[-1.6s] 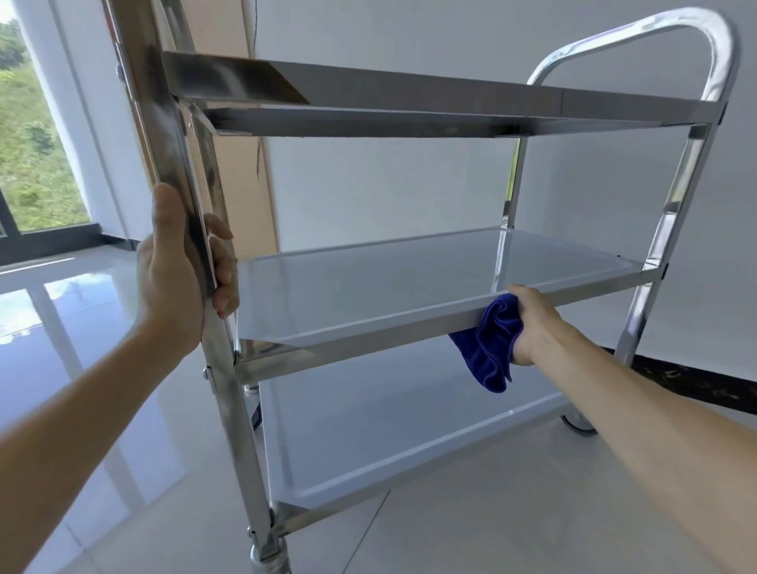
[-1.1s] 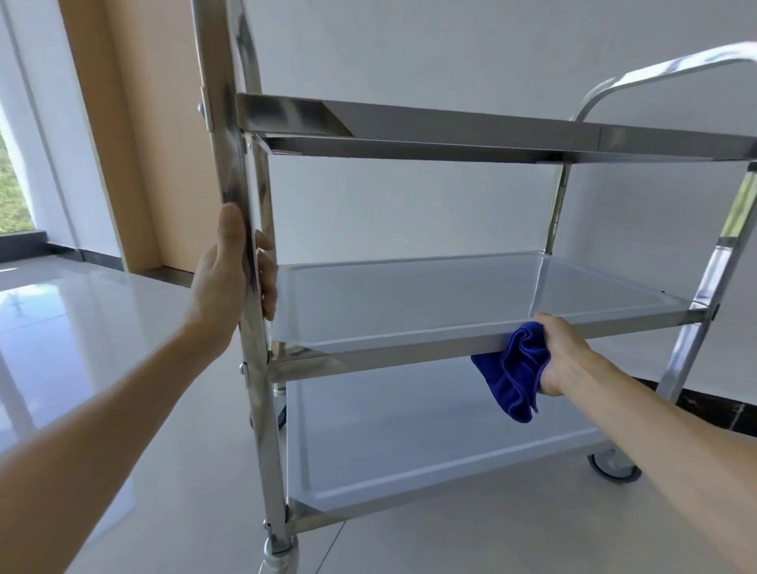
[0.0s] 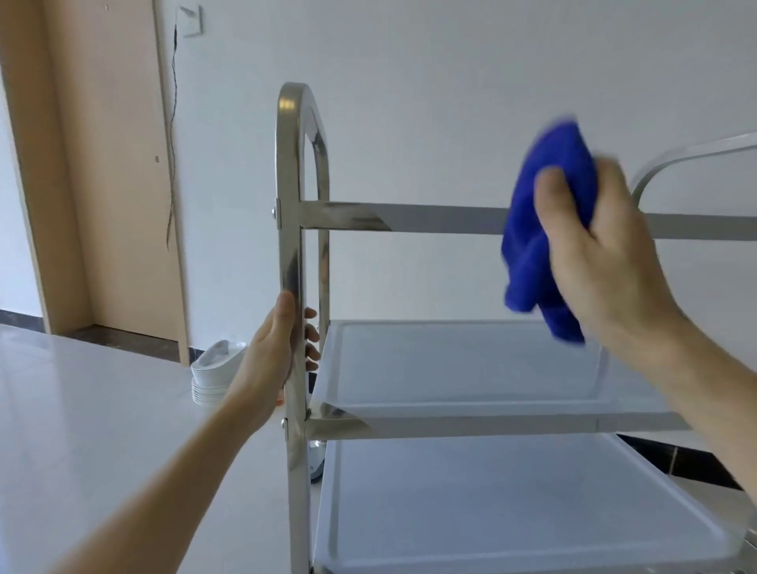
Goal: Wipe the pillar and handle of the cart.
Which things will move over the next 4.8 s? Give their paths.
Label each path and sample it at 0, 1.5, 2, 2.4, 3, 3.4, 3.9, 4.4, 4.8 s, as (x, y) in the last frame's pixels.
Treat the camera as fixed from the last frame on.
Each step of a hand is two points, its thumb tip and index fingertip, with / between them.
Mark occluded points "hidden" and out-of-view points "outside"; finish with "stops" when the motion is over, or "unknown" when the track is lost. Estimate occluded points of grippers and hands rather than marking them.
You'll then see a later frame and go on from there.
blue towel: (546, 225) (357, 219) (589, 226) (572, 230) (706, 229) (612, 230) outside outside outside
left hand: (285, 293)/(316, 318) (232, 286)/(270, 317) (216, 283)/(250, 308) (354, 188)/(371, 179) (396, 196)/(407, 203) (392, 192)/(395, 208) (397, 187)/(398, 203) (667, 207)/(671, 164) (660, 243)/(659, 206)
right hand: (553, 168)/(538, 187) (278, 207)/(308, 185) (526, 193)/(544, 192) (498, 191)/(522, 200) (639, 191)/(654, 193) (534, 192)/(556, 197) (736, 189)/(745, 174) outside outside

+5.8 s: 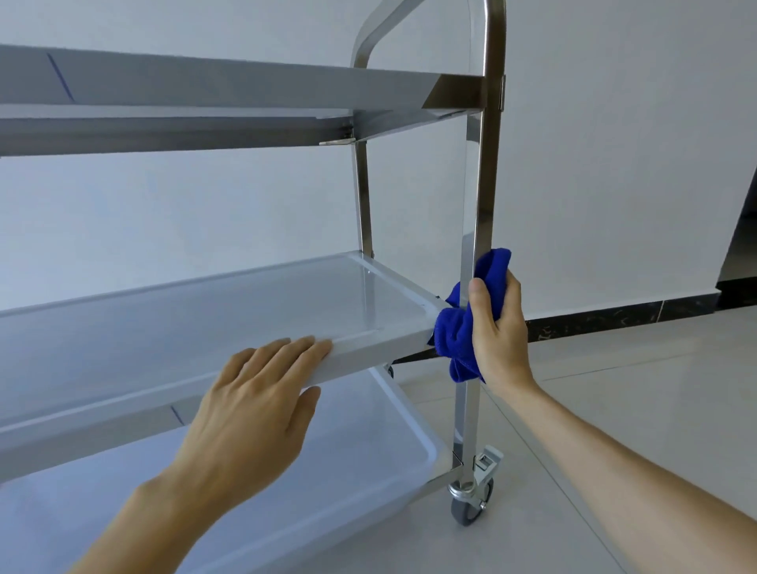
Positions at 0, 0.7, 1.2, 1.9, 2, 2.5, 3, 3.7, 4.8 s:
blue towel: (470, 317) (456, 392) (453, 448) (414, 327) (416, 335) (243, 370) (332, 345) (110, 418) outside
left hand: (309, 390)/(318, 350) (301, 384)/(316, 344) (299, 380)/(316, 343) (203, 366)/(214, 347) (130, 375)/(144, 362) (34, 388)/(58, 399) (11, 388)/(64, 380) (26, 385)/(34, 364) (1, 468)/(5, 396)
right hand: (473, 281)/(476, 270) (442, 354)/(464, 344) (439, 426)/(461, 409) (365, 346)/(372, 313) (368, 330)/(371, 308) (126, 384)/(174, 365) (279, 341)/(283, 320) (59, 333)/(63, 354) (206, 361)/(214, 355)

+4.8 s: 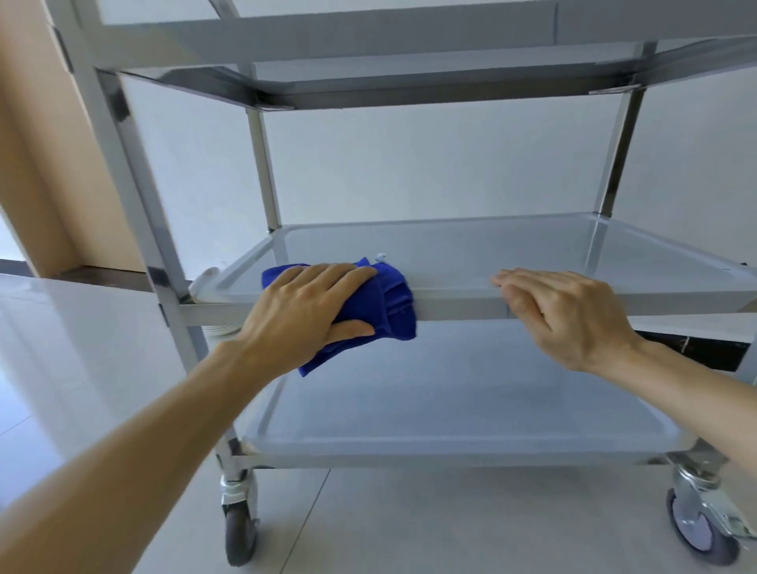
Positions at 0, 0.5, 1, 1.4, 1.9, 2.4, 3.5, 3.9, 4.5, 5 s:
blue towel: (355, 305) (326, 303) (288, 310) (131, 263) (218, 308) (228, 368) (230, 386) (177, 318) (64, 324) (241, 400)
left hand: (372, 323)/(366, 277) (364, 332)/(343, 277) (291, 321)/(303, 287) (112, 248)/(103, 237) (239, 304)/(181, 259) (257, 362)/(210, 346) (244, 391)/(223, 364) (185, 297)/(180, 289) (62, 294)/(56, 286) (258, 384)/(221, 372)
right hand: (511, 284)/(499, 283) (511, 263)/(526, 293) (426, 273)/(450, 295) (428, 278)/(442, 297) (354, 283)/(354, 289) (354, 291)/(357, 291) stops

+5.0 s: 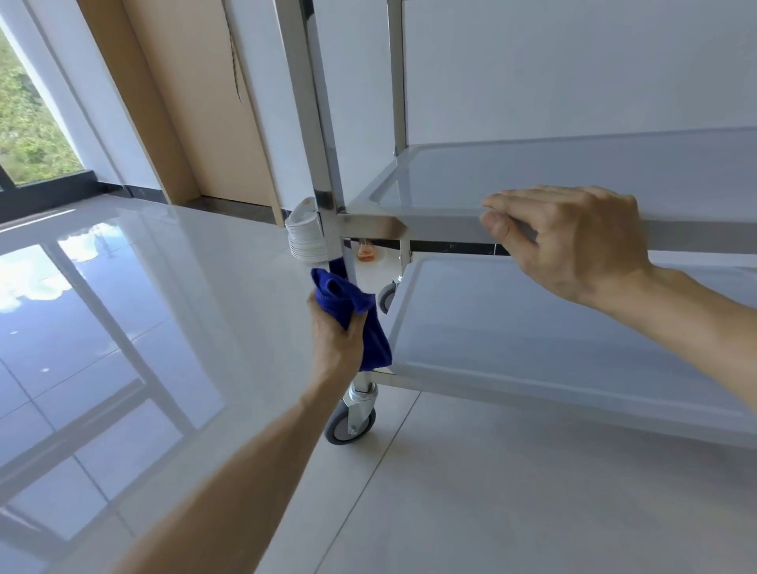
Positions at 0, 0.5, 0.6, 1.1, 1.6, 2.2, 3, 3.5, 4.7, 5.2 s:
blue towel: (352, 315) (350, 364) (347, 370) (415, 329) (416, 360) (396, 340) (449, 348) (608, 373) (664, 381) outside
left hand: (368, 302)/(336, 286) (365, 347)/(339, 342) (359, 347)/(338, 357) (446, 310)/(410, 300) (396, 304)/(398, 311) (357, 284)/(346, 275) (362, 281)/(351, 271) (371, 285)/(347, 297) (594, 399)/(596, 366) (585, 403)/(589, 376)
right hand: (497, 203)/(493, 206) (495, 206)/(499, 212) (493, 208)/(495, 211) (531, 305)/(515, 310) (421, 331)/(424, 319) (350, 392)/(373, 323) (436, 399)/(433, 335) (613, 432)/(596, 360) (693, 440)/(687, 368) outside

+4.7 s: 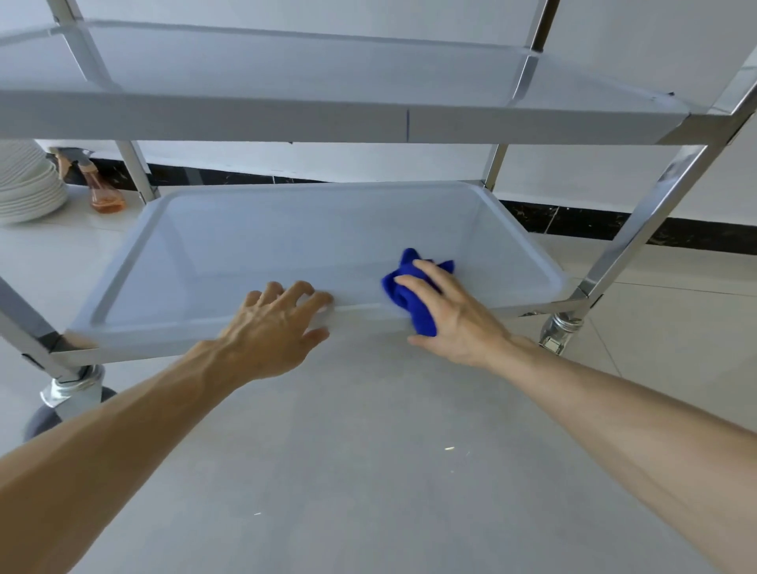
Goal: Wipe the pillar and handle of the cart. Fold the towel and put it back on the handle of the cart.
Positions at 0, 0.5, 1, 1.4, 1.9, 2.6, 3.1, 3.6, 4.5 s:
blue towel: (414, 289) (540, 279) (442, 301) (371, 257) hidden hidden (384, 179) stops
three-tier steel cart: (325, 73) (325, 73) (325, 73) (325, 73) (325, 73) (325, 73) (379, 67) outside outside
left hand: (328, 327)/(333, 292) (321, 333)/(328, 304) (316, 306)/(329, 288) (152, 161)/(178, 126) unknown
right hand: (411, 339)/(404, 276) (545, 324)/(530, 271) (463, 331)/(432, 284) (394, 305)/(347, 220) unknown

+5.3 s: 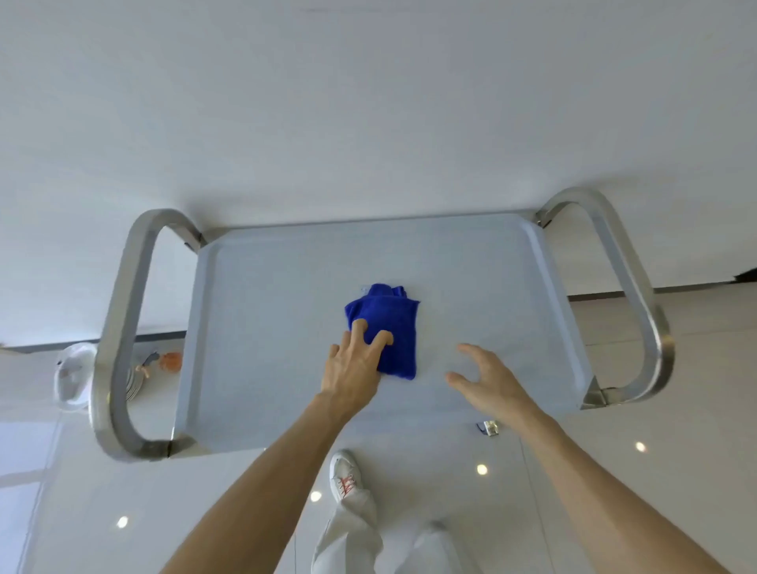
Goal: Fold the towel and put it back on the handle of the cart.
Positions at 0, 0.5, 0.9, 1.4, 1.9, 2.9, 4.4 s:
blue towel: (384, 329) (371, 328) (352, 312) (375, 279) (340, 275) (299, 292) (258, 286)
left hand: (375, 366)/(384, 336) (376, 294)/(380, 307) (331, 286)/(348, 272) (356, 281)/(366, 269) (340, 273)/(368, 263) (126, 369)/(165, 329) (93, 345)/(110, 299)
right hand: (448, 373)/(458, 344) (452, 328)/(449, 323) (435, 302)/(414, 289) (415, 246)/(418, 263) (340, 322)/(341, 260) (210, 274)/(193, 277) (159, 350)/(131, 310)

